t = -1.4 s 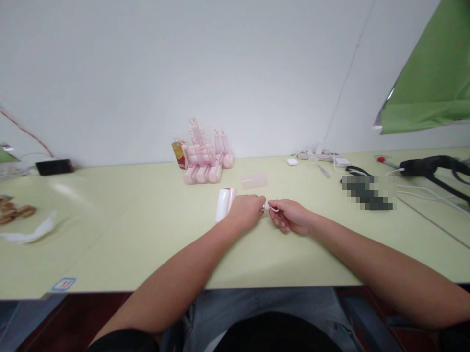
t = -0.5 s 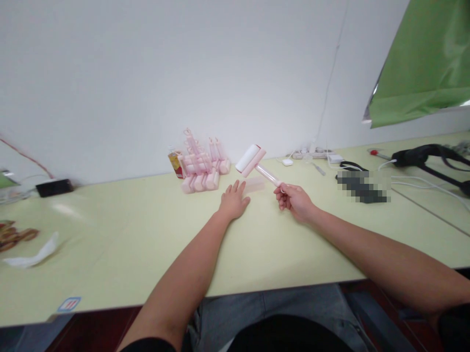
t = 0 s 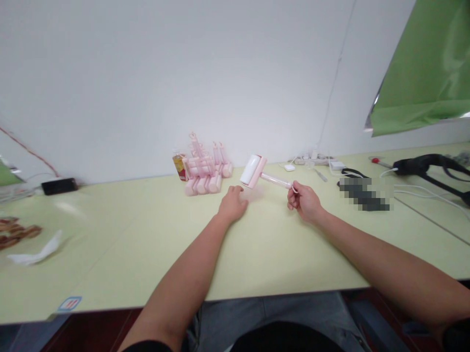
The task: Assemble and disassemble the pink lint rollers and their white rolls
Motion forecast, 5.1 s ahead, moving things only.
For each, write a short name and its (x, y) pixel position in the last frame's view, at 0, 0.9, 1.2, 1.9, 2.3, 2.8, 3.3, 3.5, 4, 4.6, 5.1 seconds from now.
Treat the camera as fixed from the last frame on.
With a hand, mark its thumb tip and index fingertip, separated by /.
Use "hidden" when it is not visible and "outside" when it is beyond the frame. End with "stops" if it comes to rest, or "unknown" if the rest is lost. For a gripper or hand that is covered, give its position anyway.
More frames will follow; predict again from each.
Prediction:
pink lint roller: (260, 174) (254, 185) (254, 184) (245, 178) (231, 178) (224, 179) stops
translucent pink roller cover: (251, 194) (236, 181) (242, 182) (234, 179) (222, 185) (218, 186) hidden hidden hidden hidden hidden
left hand: (247, 201)/(244, 190) (233, 186)/(232, 182) (239, 189)/(238, 183) (231, 187)/(224, 185) (229, 190)/(222, 187) (231, 195)/(226, 191) (231, 197)/(233, 194) (247, 206)/(248, 206) (249, 209)/(250, 209) stops
right hand: (293, 182)/(291, 194) (286, 188)/(285, 199) (284, 189)/(283, 200) (265, 175)/(266, 183) (235, 159)/(238, 165) (215, 155)/(221, 160) (247, 196)/(250, 192) (260, 215)/(259, 209) (264, 217)/(261, 210) stops

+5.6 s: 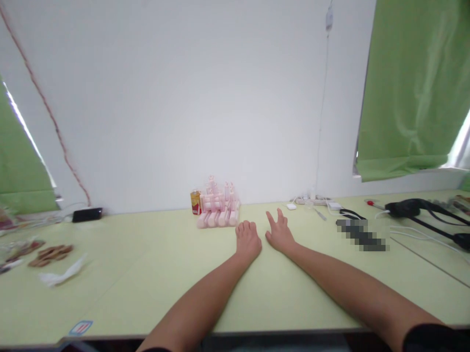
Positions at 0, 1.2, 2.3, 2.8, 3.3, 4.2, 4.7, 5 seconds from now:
pink lint roller with heart-tipped handle: (213, 197) (213, 197) (213, 197) (217, 185) (254, 193) (250, 221) (243, 221) (248, 224)
translucent pink roller cover: hidden hidden hidden hidden (261, 204) (260, 223) (290, 219) (291, 220)
left hand: (257, 236)/(256, 228) (268, 226)/(265, 231) (222, 173)/(214, 171) (224, 162)/(221, 163) (244, 165)/(238, 165) (250, 220)/(249, 228) (243, 220)/(242, 226) (249, 223)/(249, 226)
right hand: (270, 232)/(269, 213) (271, 222)/(270, 223) (268, 221)/(269, 217) (269, 222)/(269, 217) (263, 215)/(268, 203) (256, 232)/(258, 217) (297, 221)/(292, 211) (301, 220)/(294, 212)

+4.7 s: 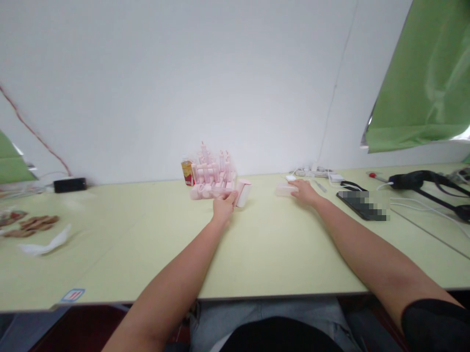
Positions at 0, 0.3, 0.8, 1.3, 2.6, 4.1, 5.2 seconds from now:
pink lint roller with heart-tipped handle: (236, 193) (242, 196) (258, 199) (262, 211) (258, 217) (265, 231) (265, 230)
white adhesive roll: (245, 196) (251, 199) (272, 200) (274, 205) (266, 210) (265, 214) (265, 213)
left hand: (237, 191)/(236, 197) (244, 194)/(243, 197) (260, 199)/(261, 207) (255, 200)/(253, 197) (258, 196)/(260, 195) (259, 209)/(252, 210) (260, 207)/(255, 210)
right hand: (293, 192)/(289, 182) (297, 191)/(290, 183) (267, 199)/(268, 195) (269, 202)/(270, 206) (263, 207)/(258, 202) (266, 209)/(260, 206) (266, 212)/(262, 209)

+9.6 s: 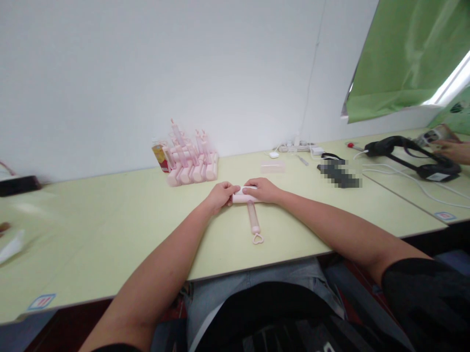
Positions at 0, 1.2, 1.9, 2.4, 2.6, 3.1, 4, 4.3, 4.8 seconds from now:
white adhesive roll: (247, 193) (246, 190) (243, 184) (240, 180) (240, 180) (238, 182) (236, 184) (237, 185) (232, 186)
left hand: (241, 187)/(234, 192) (238, 187)/(232, 192) (233, 180)/(232, 178) (229, 176)/(223, 178) (228, 175)/(223, 178) (227, 175)/(222, 182) (226, 177)/(224, 183) (227, 176)/(225, 183) (223, 176)/(222, 183)
right hand: (245, 191)/(244, 191) (249, 192)/(245, 187) (251, 184)/(247, 179) (250, 182)/(250, 174) (250, 181)/(250, 174) (250, 181)/(249, 174) (249, 186)/(251, 178) (249, 182)/(253, 180) (248, 192)/(248, 183)

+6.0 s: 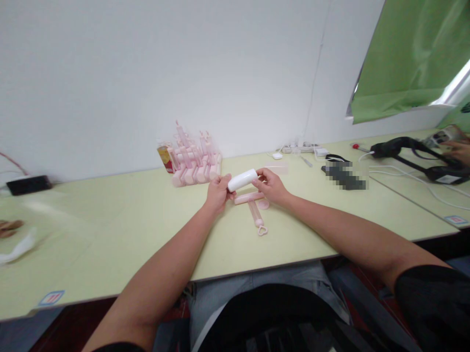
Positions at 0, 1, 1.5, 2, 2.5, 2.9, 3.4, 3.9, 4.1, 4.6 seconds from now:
white adhesive roll: (242, 180) (279, 174) stops
round pink end cap: (228, 186) (228, 185) (232, 190) (240, 199) (256, 201) (260, 199) (261, 199) (261, 196) (262, 195) (263, 190)
left hand: (230, 175)/(230, 182) (236, 179)/(234, 188) (232, 180)/(232, 181) (232, 171)/(248, 179) (239, 179)/(238, 185) (239, 182)/(238, 188) (253, 199)/(250, 189) (249, 197)/(247, 190) stops
right hand: (254, 181)/(255, 177) (278, 165)/(278, 165) (272, 166)/(273, 166) (241, 204)/(237, 201) (256, 196)/(262, 202) (262, 194)/(267, 199) (262, 195)/(265, 198) (259, 201)/(261, 198) (258, 199)/(262, 196) (260, 191)/(266, 188)

